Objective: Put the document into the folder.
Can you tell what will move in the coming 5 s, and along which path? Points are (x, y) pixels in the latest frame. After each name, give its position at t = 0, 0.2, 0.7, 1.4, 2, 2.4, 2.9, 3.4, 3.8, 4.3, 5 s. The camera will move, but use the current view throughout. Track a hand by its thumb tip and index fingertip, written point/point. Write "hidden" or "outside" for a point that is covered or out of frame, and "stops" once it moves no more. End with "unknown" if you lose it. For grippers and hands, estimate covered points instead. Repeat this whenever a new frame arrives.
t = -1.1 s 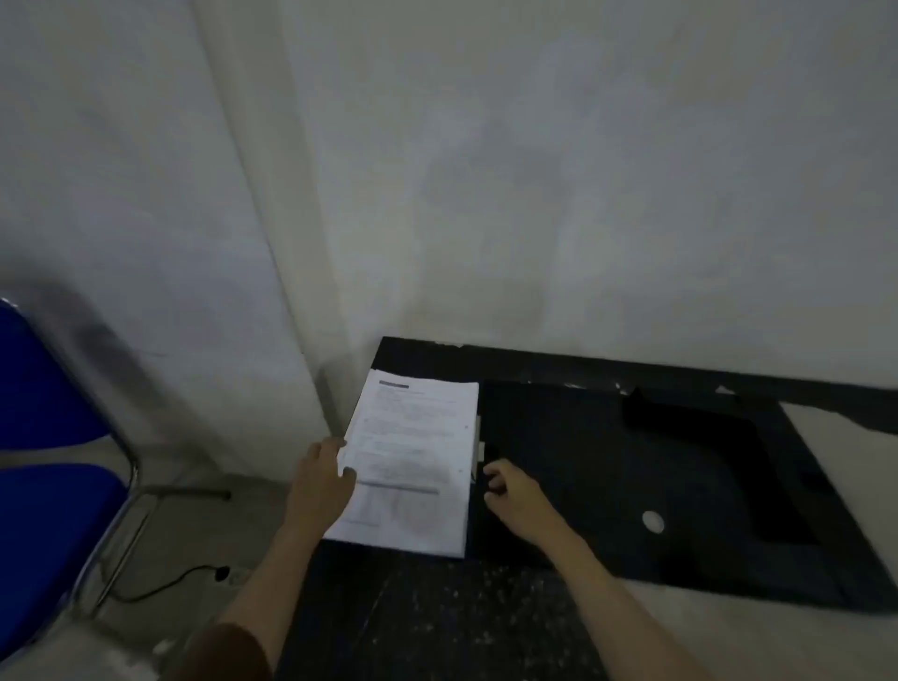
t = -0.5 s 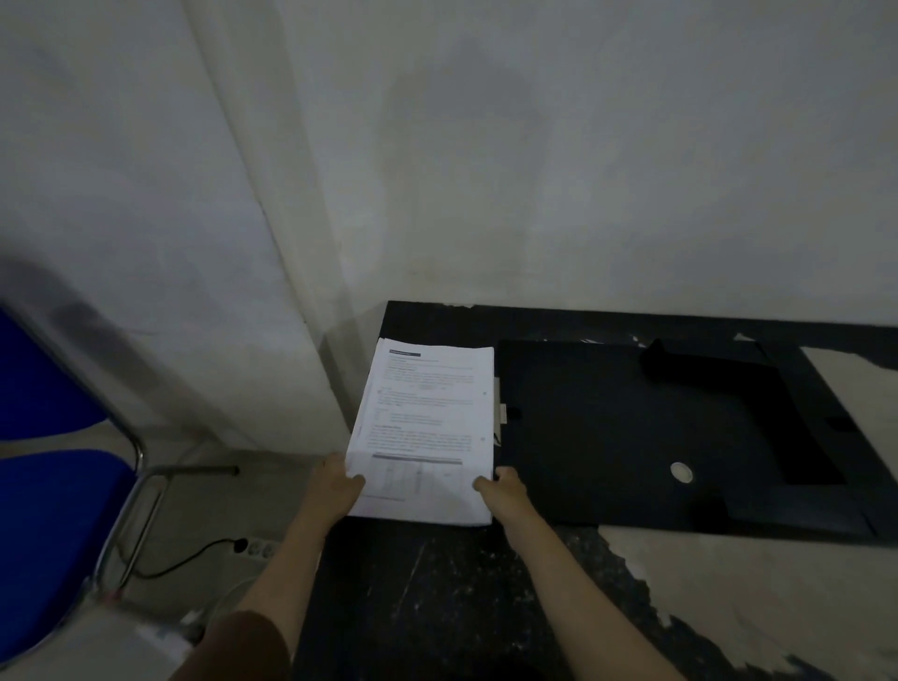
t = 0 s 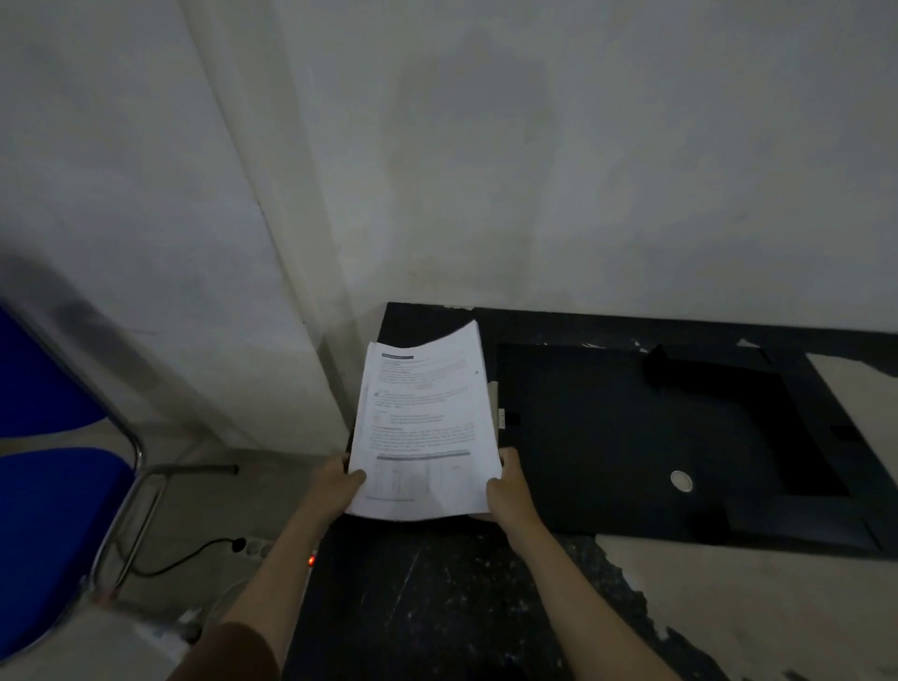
stack of printed white papers: (425, 425) (473, 406) (689, 423) (753, 434) (772, 434) (824, 441) outside outside outside outside outside
left hand: (360, 474)/(357, 462) (393, 449)/(386, 432) (521, 453)/(518, 415) (571, 464)/(554, 432) (578, 486)/(567, 433) (613, 487)/(598, 434) (666, 483)/(644, 437) (706, 491)/(682, 440) (748, 487)/(761, 457) (699, 473)/(713, 455) (722, 454)/(722, 412)
right hand: (495, 476)/(485, 455) (529, 464)/(522, 442) (656, 487)/(644, 467) (771, 484)/(758, 443) (797, 503)/(838, 467) (796, 504)/(840, 469) (794, 502)/(847, 471) (849, 506)/(844, 470) (847, 506)/(843, 471) (850, 506)/(842, 470) (845, 506)/(858, 473)

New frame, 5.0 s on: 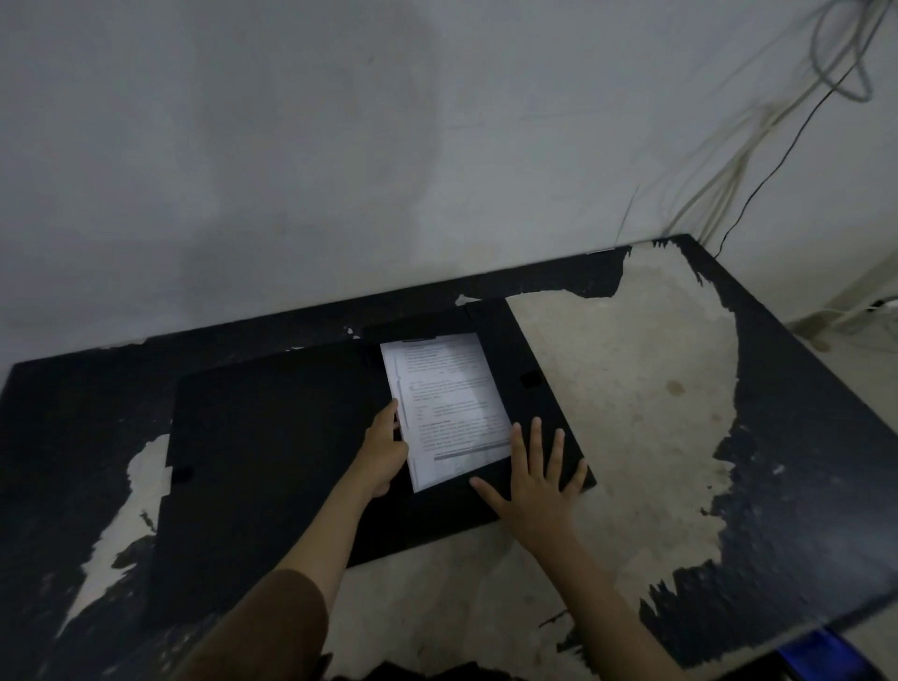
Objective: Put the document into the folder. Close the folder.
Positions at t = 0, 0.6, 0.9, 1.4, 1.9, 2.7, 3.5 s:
stack of printed white papers: (455, 414) (426, 458) (426, 458) (426, 458) (426, 458) hidden hidden
black box folder: (372, 444) (372, 444) (337, 483) (267, 573) (385, 482) (462, 418) (460, 412)
left hand: (405, 446)/(409, 394) (239, 550)/(191, 529) (206, 567)/(151, 561) (122, 557)/(81, 513) (356, 453)/(353, 402) (470, 479)/(439, 419) (463, 481)/(438, 421)
right hand: (478, 485)/(523, 424) (449, 488)/(450, 449) (417, 511)/(415, 463) (406, 512)/(398, 464) (370, 418)/(337, 388) (559, 449)/(553, 406) (513, 437)/(524, 373)

